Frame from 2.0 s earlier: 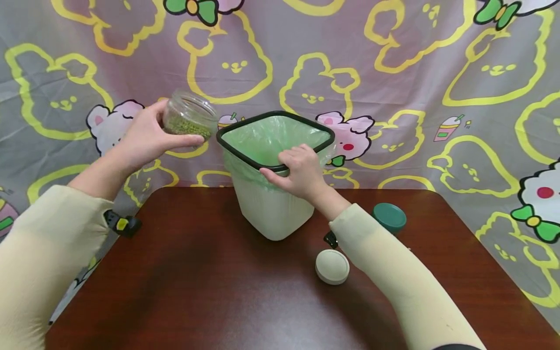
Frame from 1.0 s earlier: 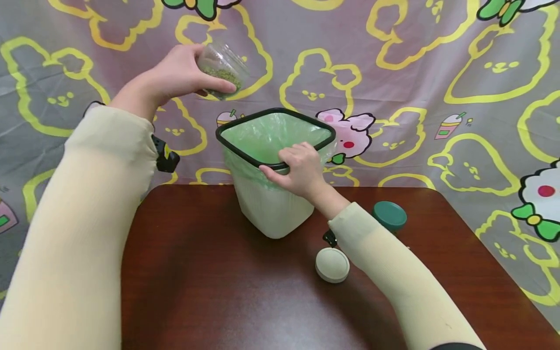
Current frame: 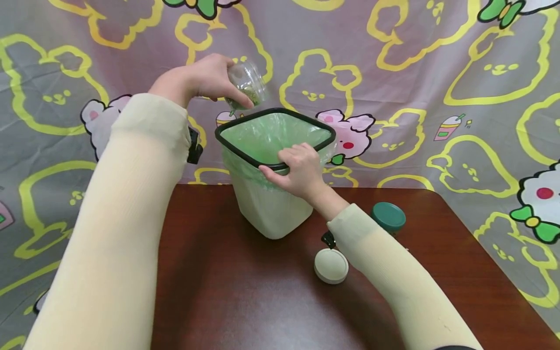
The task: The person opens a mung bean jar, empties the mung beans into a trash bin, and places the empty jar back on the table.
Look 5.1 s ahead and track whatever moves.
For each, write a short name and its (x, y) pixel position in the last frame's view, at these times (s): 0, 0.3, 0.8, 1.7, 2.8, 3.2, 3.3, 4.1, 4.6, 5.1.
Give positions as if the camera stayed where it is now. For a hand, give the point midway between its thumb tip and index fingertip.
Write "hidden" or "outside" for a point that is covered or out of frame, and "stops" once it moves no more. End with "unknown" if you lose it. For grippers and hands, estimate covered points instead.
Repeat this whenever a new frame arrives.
clear jar of mung beans: (242, 87) (242, 86) (247, 98) (244, 98) stops
left hand: (247, 89) (245, 90) (248, 101) (246, 101) (244, 97) stops

